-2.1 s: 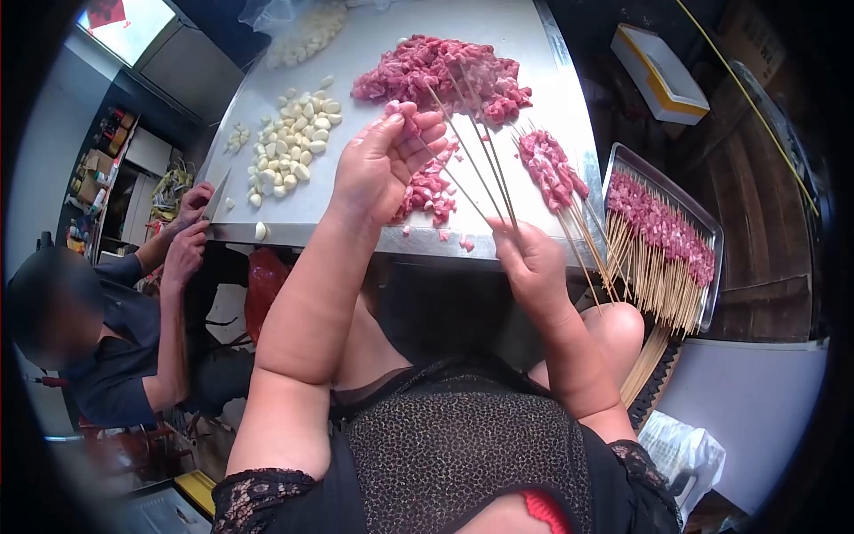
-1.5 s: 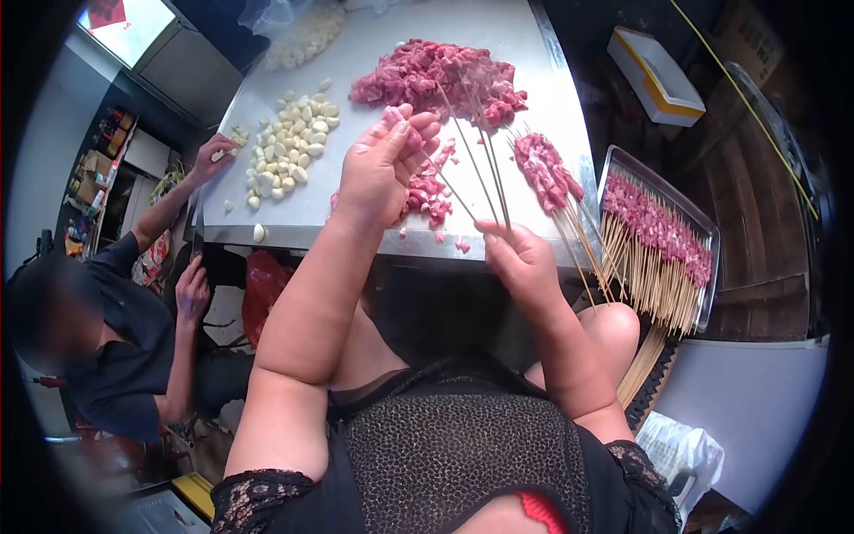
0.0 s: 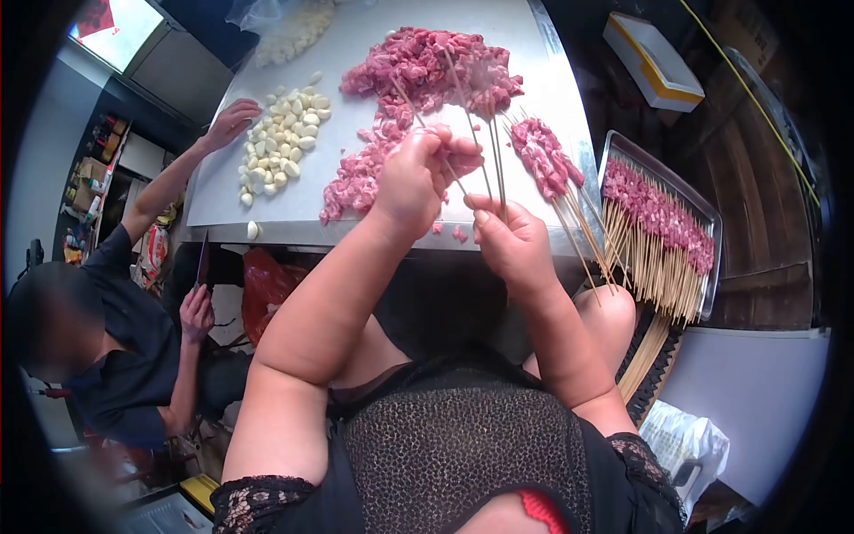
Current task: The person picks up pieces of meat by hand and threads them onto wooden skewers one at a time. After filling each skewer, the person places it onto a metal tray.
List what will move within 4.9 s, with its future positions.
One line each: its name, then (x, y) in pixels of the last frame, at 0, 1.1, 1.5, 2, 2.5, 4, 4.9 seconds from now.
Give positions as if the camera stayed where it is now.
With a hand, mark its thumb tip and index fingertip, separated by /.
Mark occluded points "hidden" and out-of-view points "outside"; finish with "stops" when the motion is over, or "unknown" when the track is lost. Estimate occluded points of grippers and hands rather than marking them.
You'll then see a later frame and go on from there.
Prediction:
bunch of bare wooden skewers: (494, 158) (527, 166) (502, 162) (501, 164) (495, 161) (492, 163) (538, 135)
wooden skewer: (443, 160) (478, 154) (454, 163) (453, 168) (452, 166) (442, 172) (485, 140)
piece of raw meat: (443, 154) (487, 164) (469, 181) (470, 185) (467, 183) (450, 182) (496, 159)
piece of fatty raw meat: hidden (405, 88) (384, 91) (381, 95) (392, 104) (411, 133) (482, 136)
left hand: (429, 138)/(450, 134) (404, 99)/(418, 109) (388, 95)/(404, 97) (378, 97)/(396, 95) (389, 104)/(406, 105) (393, 119)/(405, 114) (414, 138)/(412, 127)
right hand: (479, 214)/(467, 202) (519, 215)/(507, 200) (506, 226)/(497, 210) (509, 226)/(500, 212) (503, 225)/(495, 209) (485, 227)/(471, 216) (520, 209)/(510, 193)

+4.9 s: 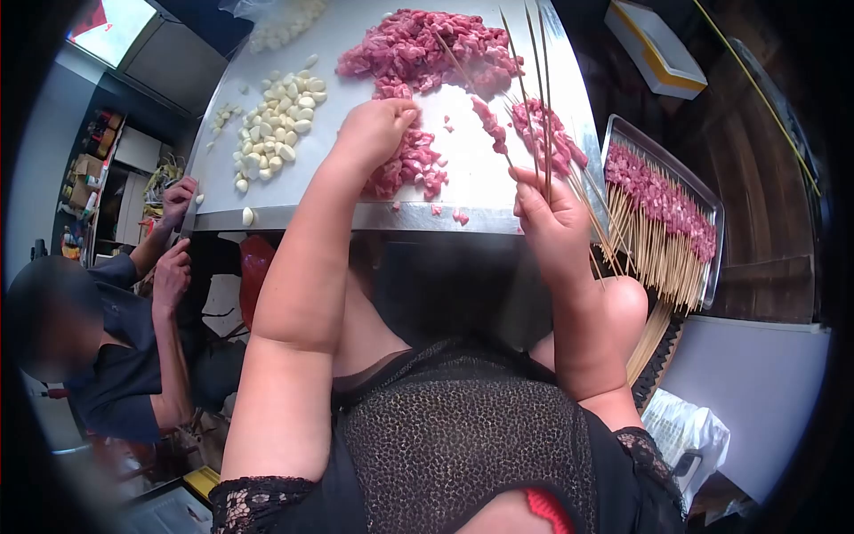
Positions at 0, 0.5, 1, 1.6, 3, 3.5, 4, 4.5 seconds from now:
bunch of bare wooden skewers: (540, 113) (549, 112) (555, 108) (548, 105) (528, 109) (530, 108) (497, 146) (487, 142)
wooden skewer: (486, 117) (494, 114) (503, 115) (490, 115) (476, 121) (477, 121) (445, 151) (435, 145)
piece of raw meat: (498, 138) (505, 135) (512, 133) (504, 138) (491, 143) (492, 141) (466, 169) (461, 171)
piece of fatty raw meat: (483, 113) (490, 108) (499, 110) (490, 113) (474, 119) (476, 118) (445, 152) (442, 157)
piece of raw meat: hidden hidden hidden hidden hidden (382, 100) (378, 95) (364, 80)
left hand: (412, 118)/(410, 107) (416, 153)/(420, 137) (407, 128)/(415, 116) (386, 99)/(391, 97) (378, 98)/(384, 72) (393, 98)/(376, 100) (360, 83)/(390, 88) (363, 84)/(375, 75)
right hand: (523, 189)/(512, 172) (531, 187)/(519, 170) (536, 186)/(526, 169) (532, 189)/(521, 174) (519, 192)/(510, 177) (521, 189)/(511, 175) (507, 207)/(495, 194) (502, 211)/(493, 197)

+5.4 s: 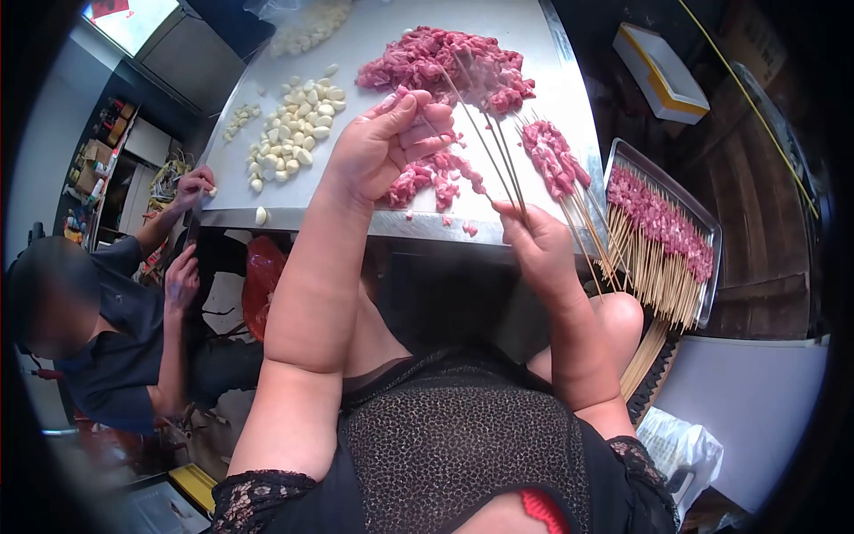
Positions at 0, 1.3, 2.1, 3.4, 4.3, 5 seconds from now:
bunch of bare wooden skewers: (503, 160) (504, 161) (521, 156) (518, 161) (513, 155) (492, 151)
wooden skewer: (458, 162) (459, 161) (467, 144) (468, 154) (465, 157) (458, 157)
piece of raw meat: (475, 180) (477, 180) (480, 163) (488, 176) (485, 178) (466, 162)
piece of fatty raw meat: (460, 164) (462, 166) (471, 150) (474, 159) (470, 161) hidden
piece of raw meat: (402, 96) (412, 100) (460, 127) (453, 134) (452, 138) hidden
piece of fatty raw meat: hidden hidden hidden (413, 84) (415, 88) (439, 115)
left hand: (403, 98)/(426, 98) (389, 91)/(412, 91) (434, 104)/(461, 104) (403, 93)/(421, 82) (407, 90)/(425, 88) (431, 101)/(455, 105)

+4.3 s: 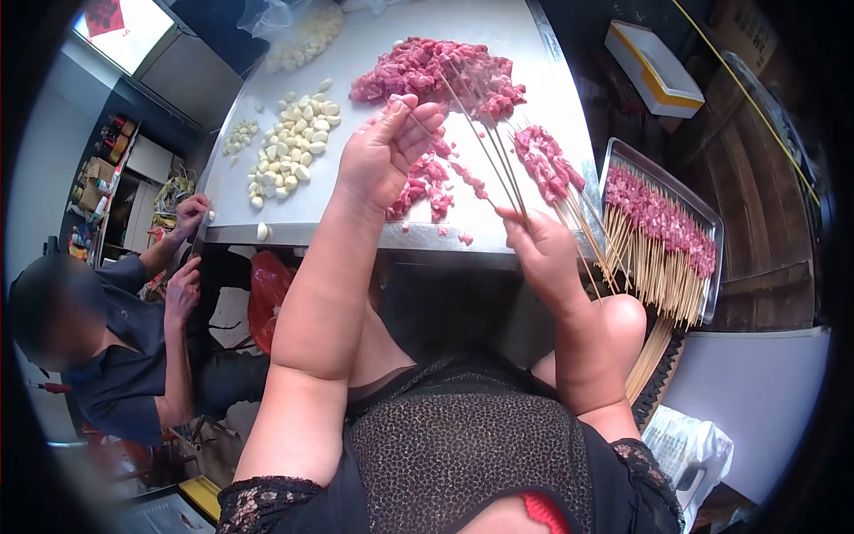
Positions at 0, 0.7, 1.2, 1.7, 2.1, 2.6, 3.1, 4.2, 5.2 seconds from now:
bunch of bare wooden skewers: (503, 163) (481, 160) (458, 165) (560, 128) (571, 125) (510, 154) (496, 156) (484, 162) (494, 159)
wooden skewer: (456, 167) (450, 167) (446, 180) (548, 145) (550, 170) (550, 170) (550, 170) hidden hidden
wooden skewer: hidden hidden hidden hidden hidden (485, 138) (467, 167) (453, 170) (468, 167)
piece of raw meat: (476, 187) (456, 172) hidden hidden hidden hidden hidden hidden hidden
piece of fatty raw meat: (403, 101) (428, 127) hidden hidden hidden hidden hidden hidden hidden
piece of raw meat: hidden hidden hidden hidden hidden (407, 122) (408, 122) (389, 111) (432, 129)
left hand: (395, 104)/(413, 101) (419, 114)/(443, 116) (418, 122)/(438, 129) (339, 88)/(373, 88) (387, 124)/(394, 118) (398, 135)/(401, 131) (404, 131)/(418, 115) (384, 108)/(403, 104) (438, 123)/(456, 126)
right hand: (510, 225)/(502, 211) (501, 224)/(493, 207) (486, 234)/(478, 217) (585, 209)/(583, 193) (565, 186)/(552, 172) (521, 208)/(518, 212) (514, 221)/(507, 204) (511, 229)/(503, 212) (517, 224)/(510, 208)

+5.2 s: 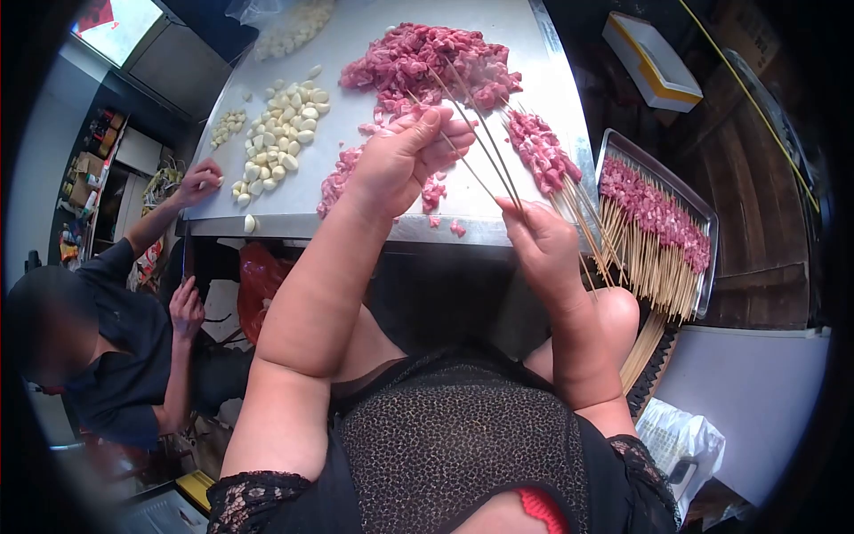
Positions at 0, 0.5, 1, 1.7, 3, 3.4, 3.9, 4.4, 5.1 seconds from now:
wooden skewer: (462, 158) (469, 165) (476, 174) (467, 170) (446, 160) (449, 160) (463, 156) stops
piece of raw meat: (424, 117) (419, 109) (421, 112) (432, 122) (466, 181) (472, 182) (483, 176) stops
piece of fatty raw meat: hidden hidden hidden hidden (385, 95) (384, 92) (395, 91) (392, 90) (417, 101)
left hand: (431, 112)/(450, 114) (416, 102)/(426, 95) (392, 101)/(418, 95) (414, 113)/(439, 114) (385, 103)/(400, 89) (378, 97)/(389, 88) (390, 94)/(409, 89) (388, 93)/(408, 89) (409, 104)/(420, 97)

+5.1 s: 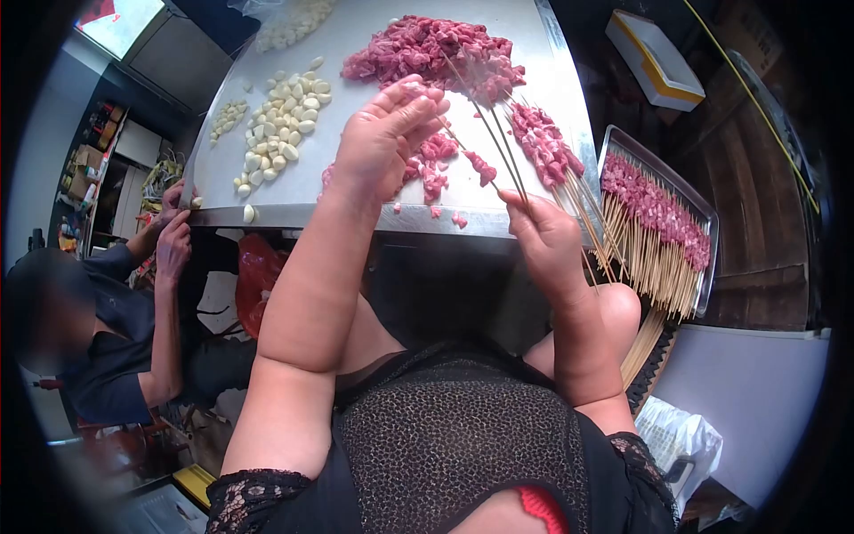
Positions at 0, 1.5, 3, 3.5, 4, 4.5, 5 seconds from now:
bunch of bare wooden skewers: (502, 144) (499, 150) (531, 129) (508, 156) (499, 155) stops
wooden skewer: (466, 152) (460, 151) (491, 131) (468, 158) (464, 162) stops
piece of raw meat: (482, 167) (470, 167) (511, 162) (494, 185) (491, 191) (489, 190) (484, 196)
piece of fatty raw meat: (420, 89) (427, 108) (490, 122) (467, 154) (464, 161) (461, 159) (456, 155)
piece of raw meat: hidden hidden (408, 104) (392, 92) (382, 84) (392, 90) (399, 91)
left hand: (413, 92)/(423, 86) (414, 90)/(438, 94) (407, 130)/(403, 127) (396, 91)/(408, 84) (384, 83)/(401, 76) (391, 92)/(413, 86) (411, 95)/(432, 96)
right hand: (514, 210)/(508, 194) (497, 209)/(485, 196) (527, 194)/(519, 180) (515, 215)/(510, 199) (512, 219)/(508, 204) (511, 217)/(507, 203) (502, 223)/(492, 212)

